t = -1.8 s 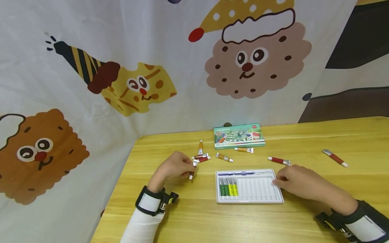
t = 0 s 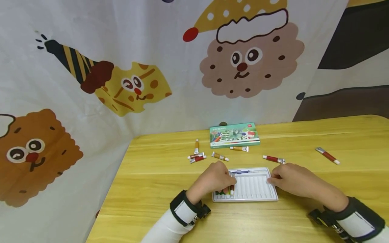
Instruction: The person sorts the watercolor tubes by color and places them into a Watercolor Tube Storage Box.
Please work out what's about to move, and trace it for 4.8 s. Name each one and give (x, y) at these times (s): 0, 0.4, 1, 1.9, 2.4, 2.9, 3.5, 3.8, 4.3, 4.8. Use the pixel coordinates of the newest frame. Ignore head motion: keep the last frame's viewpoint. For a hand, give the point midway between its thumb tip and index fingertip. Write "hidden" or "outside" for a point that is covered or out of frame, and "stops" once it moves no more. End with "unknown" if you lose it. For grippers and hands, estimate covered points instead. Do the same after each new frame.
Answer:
left hand: (234, 187) (236, 190) (234, 189) (235, 195) (237, 195) (236, 194) (214, 157) (199, 153) (197, 156) (198, 159)

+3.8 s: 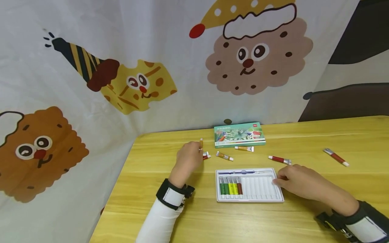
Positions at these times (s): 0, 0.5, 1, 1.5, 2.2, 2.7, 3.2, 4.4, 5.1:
brown paint tube: (205, 154) (202, 154) (201, 153) (199, 150) (224, 166) (237, 184) (244, 191) stops
left hand: (204, 152) (201, 156) (202, 159) (202, 156) (225, 167) (238, 184) (244, 191) stops

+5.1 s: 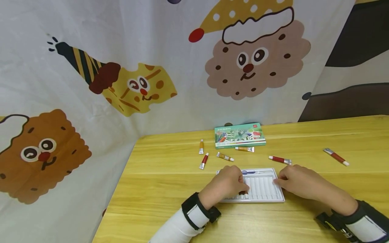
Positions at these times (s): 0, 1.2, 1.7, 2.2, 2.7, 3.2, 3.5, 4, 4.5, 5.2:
golden-yellow paint tube: (201, 146) (201, 146) (201, 146) (201, 146) (201, 146) (201, 146) (202, 145) (203, 145) (205, 147) (236, 159)
left hand: (246, 190) (246, 195) (245, 194) (245, 195) (244, 191) (224, 156) (210, 147) (203, 151) (202, 154) (234, 162)
right hand: (281, 187) (281, 187) (281, 187) (281, 187) (281, 187) (281, 187) (281, 187) (281, 187) (281, 186) (263, 171)

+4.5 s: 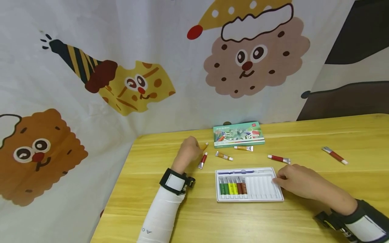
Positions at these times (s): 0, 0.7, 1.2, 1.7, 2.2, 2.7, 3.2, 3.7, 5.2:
golden-yellow paint tube: (204, 147) (236, 159) (251, 177) (255, 173) (257, 169) (256, 174) (252, 182) (247, 182) (247, 182)
left hand: (201, 153) (233, 162) (251, 178) (243, 164) (221, 177) (217, 184) stops
right hand: (280, 186) (263, 171) (258, 181) (260, 178) (259, 174) (258, 179) (252, 188) stops

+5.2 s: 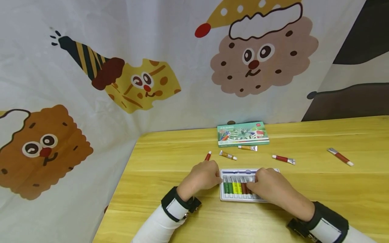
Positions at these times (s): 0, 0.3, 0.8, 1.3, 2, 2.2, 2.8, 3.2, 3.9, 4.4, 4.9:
ochre paint tube: (228, 155) (228, 155) (228, 155) (228, 155) (228, 155) (228, 155) (228, 155) (224, 155) (242, 149) (252, 161) (259, 178)
right hand: (255, 189) (253, 188) (258, 194) (257, 194) (257, 194) (256, 186) (236, 158) (229, 160) (245, 153) (255, 168) (259, 180)

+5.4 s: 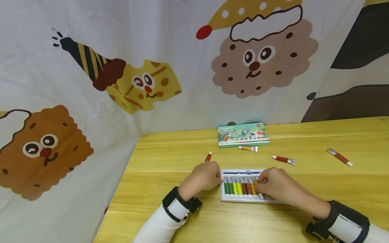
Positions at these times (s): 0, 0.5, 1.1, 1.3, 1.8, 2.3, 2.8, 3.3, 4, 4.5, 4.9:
orange paint tube: (248, 148) (248, 148) (248, 148) (248, 148) (248, 148) (248, 148) (248, 148) (246, 148) (251, 154) (252, 155) (255, 155)
right hand: (258, 187) (263, 191) (263, 194) (263, 194) (264, 194) (263, 192) (257, 175) (248, 153) (254, 154) (254, 158) (257, 157)

